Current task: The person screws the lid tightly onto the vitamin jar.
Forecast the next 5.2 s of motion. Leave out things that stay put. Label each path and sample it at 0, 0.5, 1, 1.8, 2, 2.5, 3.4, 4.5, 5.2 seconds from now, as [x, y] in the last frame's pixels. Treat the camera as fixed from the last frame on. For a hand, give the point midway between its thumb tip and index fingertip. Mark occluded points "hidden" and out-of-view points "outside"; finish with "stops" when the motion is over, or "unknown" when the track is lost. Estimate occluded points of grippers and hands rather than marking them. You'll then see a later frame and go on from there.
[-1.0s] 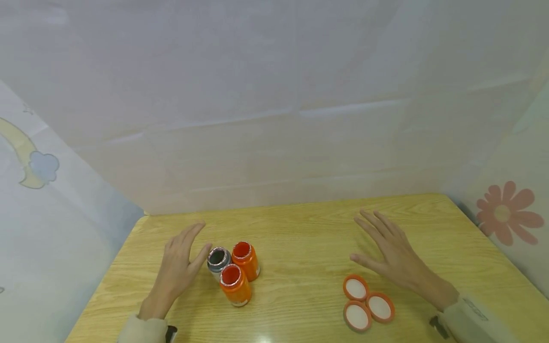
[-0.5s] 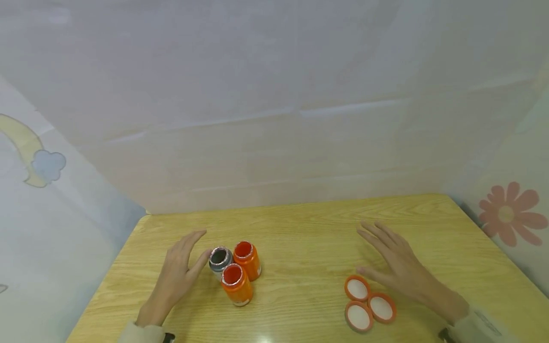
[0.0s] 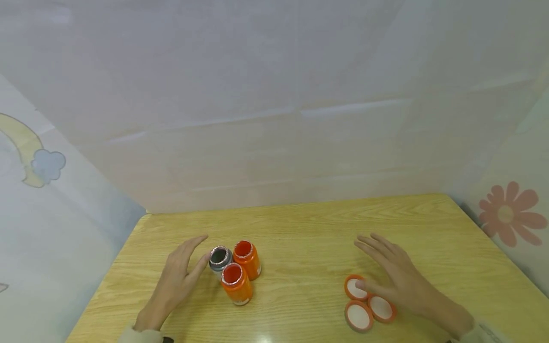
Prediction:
gray vitamin jar: [220, 262] [220, 262] [220, 262] [220, 262] [220, 262] [221, 262] [221, 262] [215, 265] [212, 271]
left hand: [212, 248] [214, 253] [219, 255] [224, 258] [224, 259] [225, 260] [226, 262] [222, 263] [218, 269]
right hand: [362, 263] [360, 279] [360, 292] [359, 309] [358, 310] [361, 320] [363, 323] [359, 321] [354, 319]

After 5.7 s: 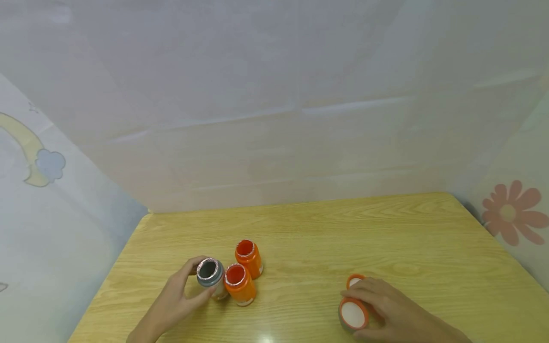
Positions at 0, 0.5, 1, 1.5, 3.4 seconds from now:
gray vitamin jar: [212, 277] [213, 287] [218, 298] [236, 311] [290, 325]
left hand: [218, 276] [219, 286] [226, 297] [245, 310] [294, 330]

